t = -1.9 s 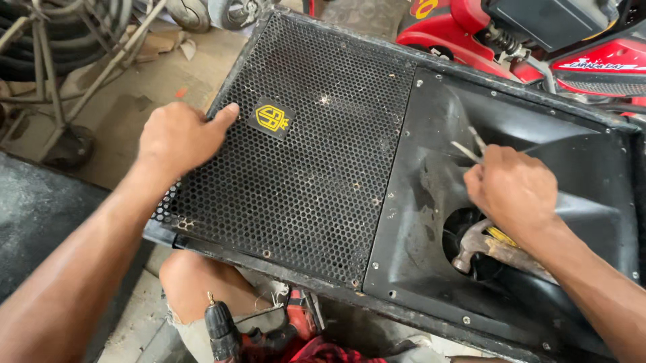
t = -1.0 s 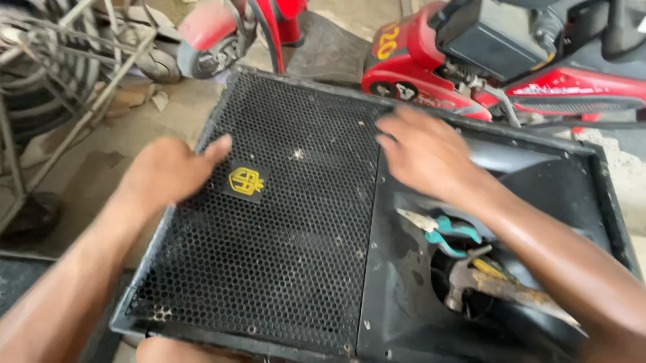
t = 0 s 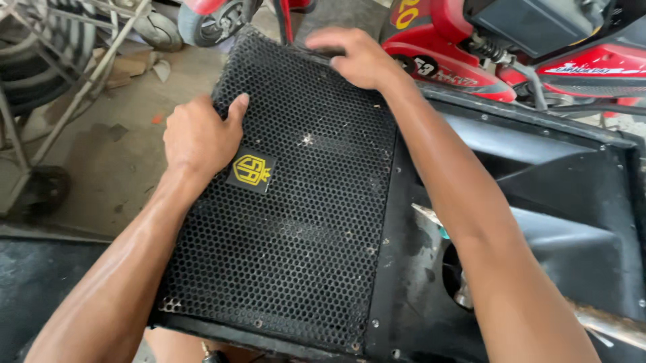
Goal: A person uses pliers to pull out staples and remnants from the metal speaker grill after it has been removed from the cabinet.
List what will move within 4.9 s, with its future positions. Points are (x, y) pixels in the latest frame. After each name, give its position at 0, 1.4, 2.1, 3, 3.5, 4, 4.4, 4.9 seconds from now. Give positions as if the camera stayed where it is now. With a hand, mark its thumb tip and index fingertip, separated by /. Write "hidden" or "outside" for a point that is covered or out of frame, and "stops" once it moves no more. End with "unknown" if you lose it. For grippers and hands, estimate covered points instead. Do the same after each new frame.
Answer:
black perforated metal speaker grille with yellow logo: (288, 197) (295, 195) (303, 183) (289, 173) (288, 175) (286, 166) (291, 170) (287, 171)
left hand: (244, 103)/(213, 128) (251, 105)/(219, 92) (323, 61)/(297, 73) (340, 61)/(296, 81) (336, 66)/(294, 73) (345, 69)/(306, 65) (373, 77)/(330, 70) (372, 88)/(330, 82)
right hand: (323, 65)/(303, 51) (339, 39)/(340, 34) (397, 97)/(404, 96) (409, 102)/(405, 92) (407, 99)/(408, 89) stops

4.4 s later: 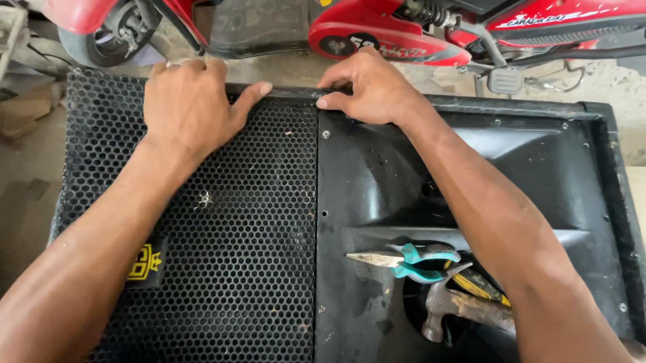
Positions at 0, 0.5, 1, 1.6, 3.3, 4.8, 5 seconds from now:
black perforated metal speaker grille with yellow logo: (190, 232) (187, 232) (185, 239) (192, 247) outside outside (178, 310)
left hand: (268, 91)/(212, 91) (271, 103)/(218, 105) (267, 113)/(213, 104) (271, 111)/(208, 48) (251, 345)/(262, 264) outside outside
right hand: (318, 108)/(321, 104) (320, 106)/(323, 98) (319, 111)/(321, 102) (319, 114)/(322, 110) (306, 282)/(316, 269) (425, 292)/(430, 235) (409, 315)/(434, 272)

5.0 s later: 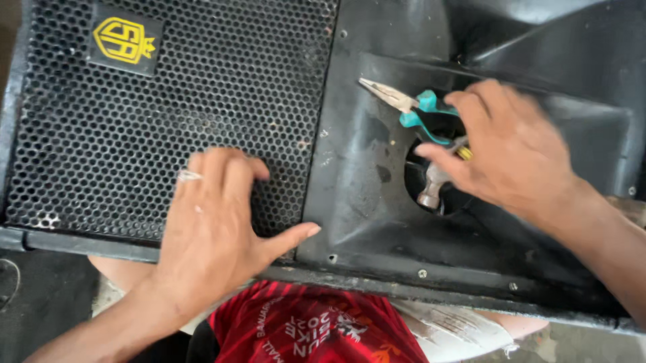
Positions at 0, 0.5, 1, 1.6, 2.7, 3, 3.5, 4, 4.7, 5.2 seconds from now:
black perforated metal speaker grille with yellow logo: (177, 86) (173, 85) (176, 88) (159, 60) (148, 62) (126, 65) (79, 91) (79, 91) (163, 54) (115, 24)
teal-handled needle-nose pliers: (418, 108) (414, 134) (365, 179) (349, 166) (334, 180) (332, 168) (346, 156) (339, 161) (321, 165) (329, 166)
left hand: (316, 234)/(260, 185) (296, 212)/(269, 172) (295, 211)/(263, 169) (275, 217)/(268, 157) (130, 237)/(91, 185) (106, 252)/(104, 199) (45, 235)/(24, 271) (1, 257)/(83, 232) (56, 196)/(37, 263) (254, 273)/(275, 271)
right hand: (418, 155)/(457, 106) (416, 174)/(418, 166) (401, 205)/(431, 200) (385, 216)/(398, 210) (369, 236)/(326, 212) (365, 217)/(319, 201) (385, 193)/(364, 193) (377, 211)/(336, 185) (367, 217)/(320, 200) (365, 199)/(334, 196)

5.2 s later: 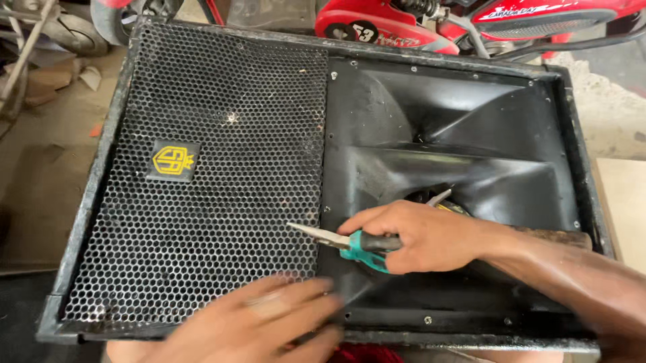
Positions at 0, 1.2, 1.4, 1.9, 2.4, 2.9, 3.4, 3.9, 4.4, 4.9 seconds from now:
black perforated metal speaker grille with yellow logo: (214, 173) (212, 177) (215, 179) (211, 176) (220, 188) (214, 186) stops
teal-handled needle-nose pliers: (353, 245) (362, 97) (358, 87) (356, 87) (328, 56) (227, 94) (184, 84) (345, 130) (359, 189) (376, 209)
left hand: (315, 340)/(331, 337) (369, 237)/(318, 223) (363, 236)/(322, 236) (361, 224)/(327, 234) (248, 164)/(196, 93) (251, 170)/(193, 99) (273, 259)/(227, 163) (247, 341)/(221, 245) (258, 342)/(239, 314) (52, 187)/(49, 186)
right hand: (386, 268)/(360, 269) (370, 119)/(381, 113) (342, 113)/(383, 113) (354, 112)/(387, 106) (371, 88)/(349, 62) (241, 123)/(304, 106) (320, 115)/(248, 68) (377, 177)/(362, 152) (372, 252)/(379, 217) (371, 202)/(367, 188)

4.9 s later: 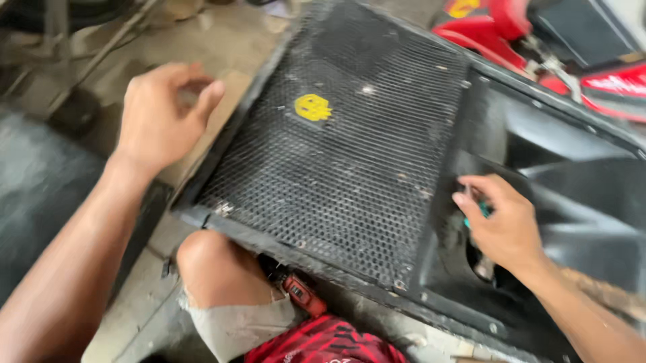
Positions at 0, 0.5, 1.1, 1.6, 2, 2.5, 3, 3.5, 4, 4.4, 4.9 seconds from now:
teal-handled needle-nose pliers: (477, 206) (533, 182) (516, 208) (517, 201) stops
left hand: (222, 92)/(211, 92) (369, 24)/outside (383, 7)/(333, 10) (411, 21)/(360, 20) (391, 18)/(362, 24) (439, 51)/(405, 9) (428, 43)/(384, 35) (434, 21)/(396, 28) unknown
right hand: (461, 202)/(460, 188) (511, 180)/(523, 169) (485, 201)/(494, 189) (453, 72)/(459, 102) (446, 75)/(463, 107) (488, 99)/(476, 88) (476, 88)/(473, 93) (460, 52)/(464, 82) (409, 97)/(436, 59) (375, 117)/(374, 80) (374, 110)/(372, 85)

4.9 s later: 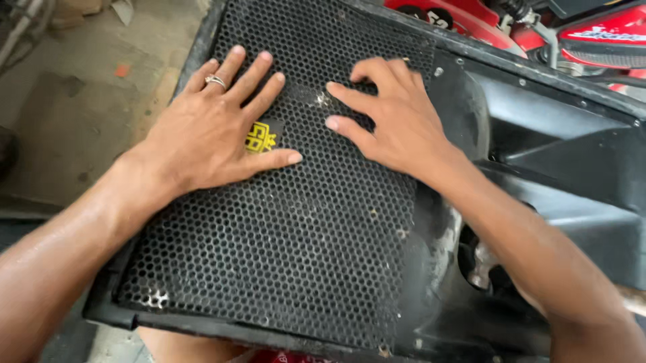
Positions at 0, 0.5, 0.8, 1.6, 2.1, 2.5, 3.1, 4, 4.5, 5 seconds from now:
teal-handled needle-nose pliers: (517, 223) (517, 223) (504, 224) (409, 98) (386, 102) (387, 99) (391, 103) (391, 118) (403, 81) (389, 124)
left hand: (298, 161)/(283, 78) (309, 200)/(326, 144) (326, 258)/(346, 173) (310, 195)/(325, 129) (313, 196)/(323, 132) (315, 197)/(325, 132) (316, 198)/(325, 132) (315, 195)/(323, 130) (314, 199)/(322, 134) (373, 161)/(410, 54)
right hand: (336, 127)/(330, 93) (514, 253)/(536, 215) (491, 248)/(538, 241) (456, 179)/(420, 128) (438, 146)/(439, 119) (446, 136)/(436, 112) (451, 154)/(431, 113) (432, 180)/(447, 156) (451, 131)/(448, 110) (417, 141)/(411, 152)

